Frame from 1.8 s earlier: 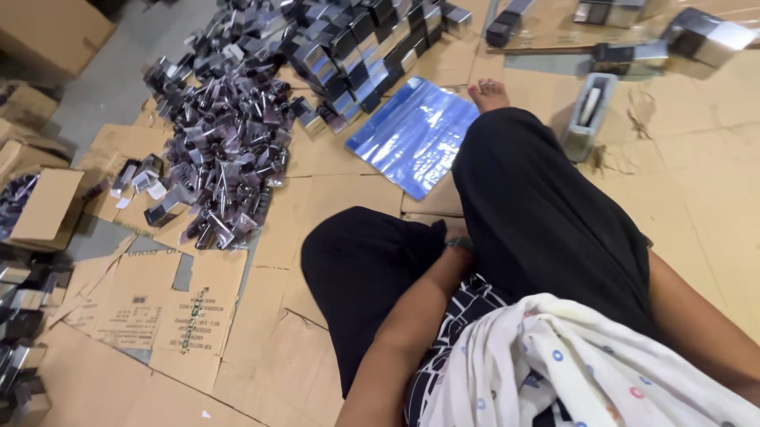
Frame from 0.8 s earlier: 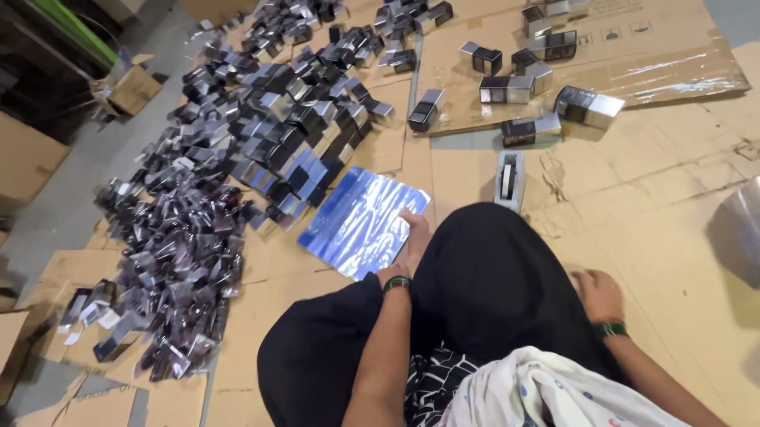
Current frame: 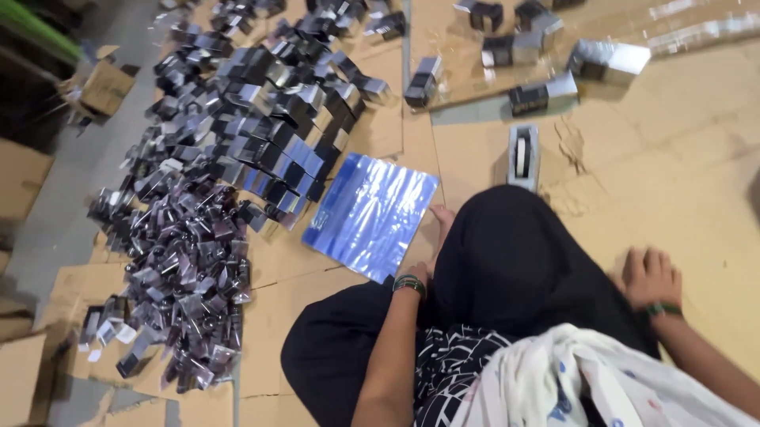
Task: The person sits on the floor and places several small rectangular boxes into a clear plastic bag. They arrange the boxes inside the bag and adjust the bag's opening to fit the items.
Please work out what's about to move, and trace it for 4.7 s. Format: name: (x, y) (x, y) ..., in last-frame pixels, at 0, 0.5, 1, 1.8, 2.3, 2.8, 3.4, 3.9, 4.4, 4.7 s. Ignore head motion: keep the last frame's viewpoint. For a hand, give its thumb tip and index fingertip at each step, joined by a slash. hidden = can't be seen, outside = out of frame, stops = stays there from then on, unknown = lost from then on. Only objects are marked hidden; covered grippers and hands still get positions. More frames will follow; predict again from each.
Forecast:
grey tape dispenser: (522, 158) (522, 158) (538, 152) (584, 183) stops
clear plastic bag: (370, 216) (370, 216) (370, 216) (370, 216) (370, 216) (357, 235) (361, 230) (362, 232) (365, 232) (368, 230)
left hand: (428, 282)/(423, 270) (428, 275)/(431, 273) (428, 290)/(431, 277) (384, 285)/(385, 286) (376, 280)/(378, 281) (355, 264)/(356, 267) (356, 271)/(355, 255) (357, 264)/(369, 259) (371, 263)/(367, 257) (367, 262)/(370, 254)
right hand: (606, 273)/(630, 251) (538, 201)/(547, 193) (552, 180)/(571, 164) (381, 232)/(377, 219) (386, 226)/(385, 210) (397, 249)/(391, 238) (375, 266)/(372, 254) (383, 254)/(375, 251) (391, 256)/(391, 255) (400, 259)/(396, 258)

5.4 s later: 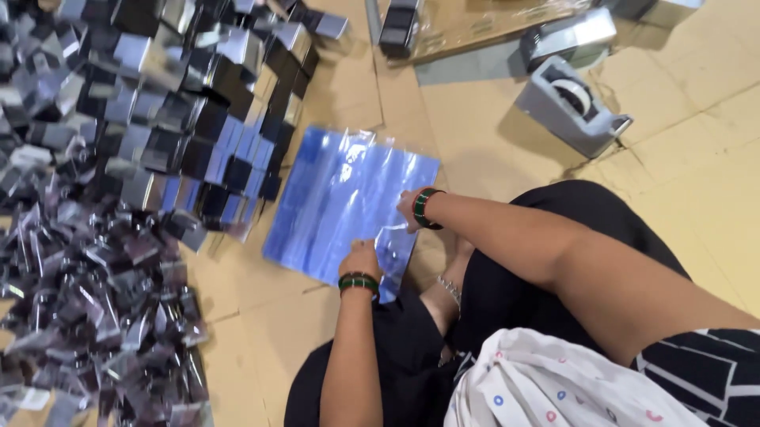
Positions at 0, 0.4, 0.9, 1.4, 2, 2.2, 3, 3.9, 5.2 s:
clear plastic bag: (353, 211) (345, 205) (344, 202) (342, 205) (336, 200) (334, 200) (336, 213) (340, 202) (342, 204)
black and silver box: (570, 42) (570, 42) (594, 18) (440, 130) (416, 128) stops
black and silver box: (400, 26) (400, 26) (400, 26) (400, 26) (400, 26) (402, 24) (488, 76) (487, 87) (503, 104)
left hand: (373, 265)/(372, 244) (368, 265)/(376, 248) (370, 263)/(379, 250) (372, 266)/(379, 249) (372, 265)/(375, 246) (372, 270)/(375, 248) (380, 279)/(378, 248) (381, 274)/(379, 242) (383, 274)/(380, 241)
right hand: (407, 229)/(403, 207) (485, 52)/(491, 20) (534, 46)/(554, 8) (405, 123)/(434, 97) (379, 77)/(370, 24) (391, 71)/(397, 37) (492, 30)/(512, 32) (483, 23)/(497, 37) (494, 88)/(497, 61)

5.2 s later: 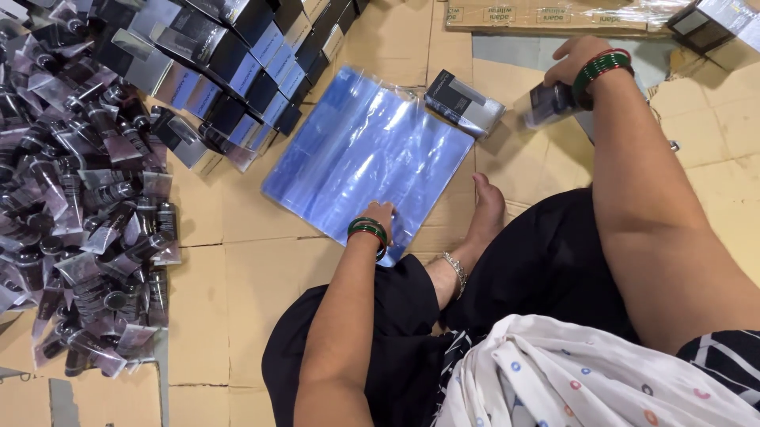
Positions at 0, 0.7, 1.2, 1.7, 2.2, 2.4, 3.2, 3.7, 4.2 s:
clear plastic bag: (369, 163) (367, 162) (368, 162) (371, 163) (370, 163) (370, 163) (371, 160) (359, 166) (346, 173)
black and silver box: (464, 104) (464, 104) (464, 104) (464, 104) (464, 104) (464, 104) (453, 99) (454, 93) (410, 201)
black and silver box: (551, 103) (532, 74) (550, 128) (537, 103) (544, 76) (511, 66) (469, 76) (463, 78) (420, 184)
left hand: (389, 245)/(391, 212) (387, 245)/(389, 212) (390, 245)/(390, 212) (392, 247)/(390, 212) (392, 247)/(389, 213) (392, 246)/(390, 213) (395, 244)/(390, 212) (376, 210)/(376, 208) (371, 226)/(360, 201)
right hand: (548, 83)/(557, 57) (546, 55)/(552, 43) (561, 95)/(529, 91) (558, 84)/(572, 67) (526, 86)/(567, 36) (518, 76)/(537, 39) (465, 135)/(475, 55) (475, 112)/(464, 63) (433, 211)/(403, 170)

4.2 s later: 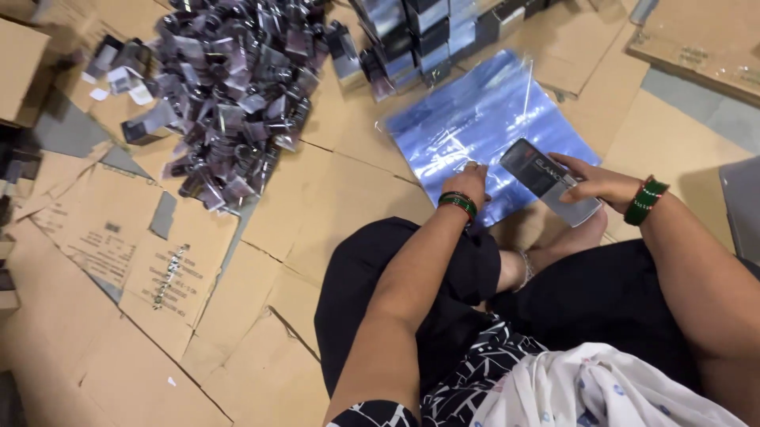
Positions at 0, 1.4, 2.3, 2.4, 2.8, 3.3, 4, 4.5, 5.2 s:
clear plastic bag: (487, 136) (518, 130) (573, 117) (563, 129) (572, 143) (529, 149) (521, 145) (525, 143) (529, 152)
black and silver box: (549, 181) (553, 153) (558, 139) (548, 135) (536, 157) (507, 148) (493, 155) stops
black and silver box: (560, 174) (571, 147) (600, 114) (581, 119) (576, 134) (562, 140) (546, 135) (533, 146) (528, 143)
left hand: (483, 194)/(484, 167) (493, 206)/(540, 159) (529, 211)/(567, 178) (524, 205)/(556, 164) (515, 215)/(534, 176) (544, 227)/(554, 222) (524, 211)/(545, 178) (527, 215)/(548, 183) (545, 232)/(563, 201)
right hand: (564, 201)/(547, 156) (556, 177)/(592, 135) (561, 165)/(614, 109) (554, 169)/(592, 113) (537, 187)/(555, 147) (505, 191)/(514, 152) (553, 170)/(567, 142) (543, 171)/(560, 151) (502, 189)/(527, 144)

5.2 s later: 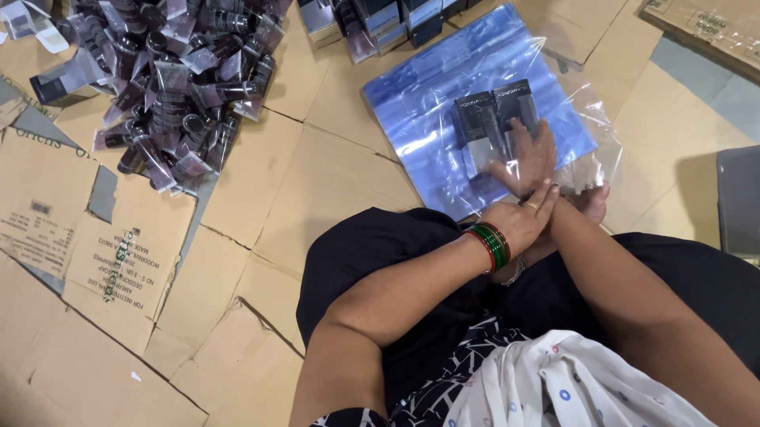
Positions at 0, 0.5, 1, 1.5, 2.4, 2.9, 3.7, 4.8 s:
clear plastic bag: (520, 130) (519, 124) (514, 127) (506, 129) (480, 137) (466, 152) (448, 123) (452, 117)
black and silver box: (480, 134) (480, 134) (474, 136) (467, 144) (430, 156) stops
black and silver box: (518, 119) (517, 118) (506, 124) (496, 126) (462, 136) stops
left hand: (531, 219)/(552, 186) (535, 215)/(556, 181) (566, 201)/(588, 181) (568, 203)/(571, 189) (588, 215)/(577, 149) (463, 212)/(446, 145) (501, 237)/(507, 171) (518, 208)/(520, 163)
right hand: (487, 169)/(517, 119) (466, 177)/(512, 121) (464, 178)/(502, 113) (464, 188)/(487, 120) (451, 176)/(467, 124) (484, 181)/(503, 135) outside (503, 1)/outside

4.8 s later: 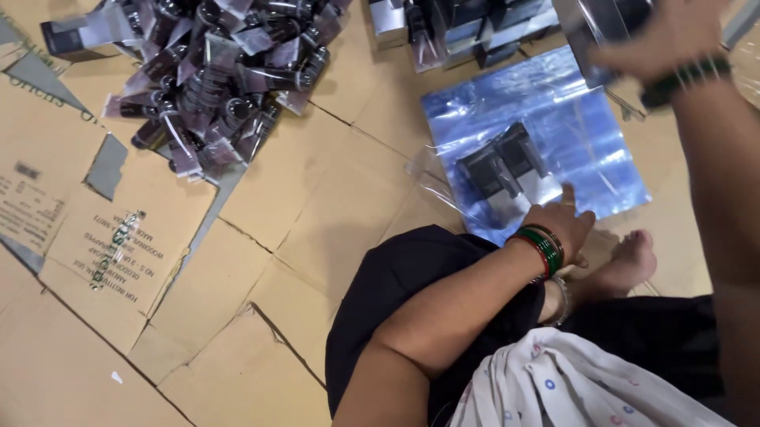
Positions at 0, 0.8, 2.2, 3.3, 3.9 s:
clear plastic bag: (522, 160) (563, 185) (554, 189) (565, 188) (567, 191)
black and silver box: (596, 38) (689, 246) (685, 248) (684, 249) (691, 248)
black and silver box: (635, 18) outside outside stops
left hand: (581, 262)/(587, 217) (596, 284)/(629, 228) (586, 261)/(593, 248) (586, 257)/(603, 240) (581, 260)/(606, 233)
right hand: (602, 61)/(647, 9) (676, 228)/(692, 199) (659, 220)/(688, 191) (671, 218)/(661, 198) (656, 222)/(662, 204)

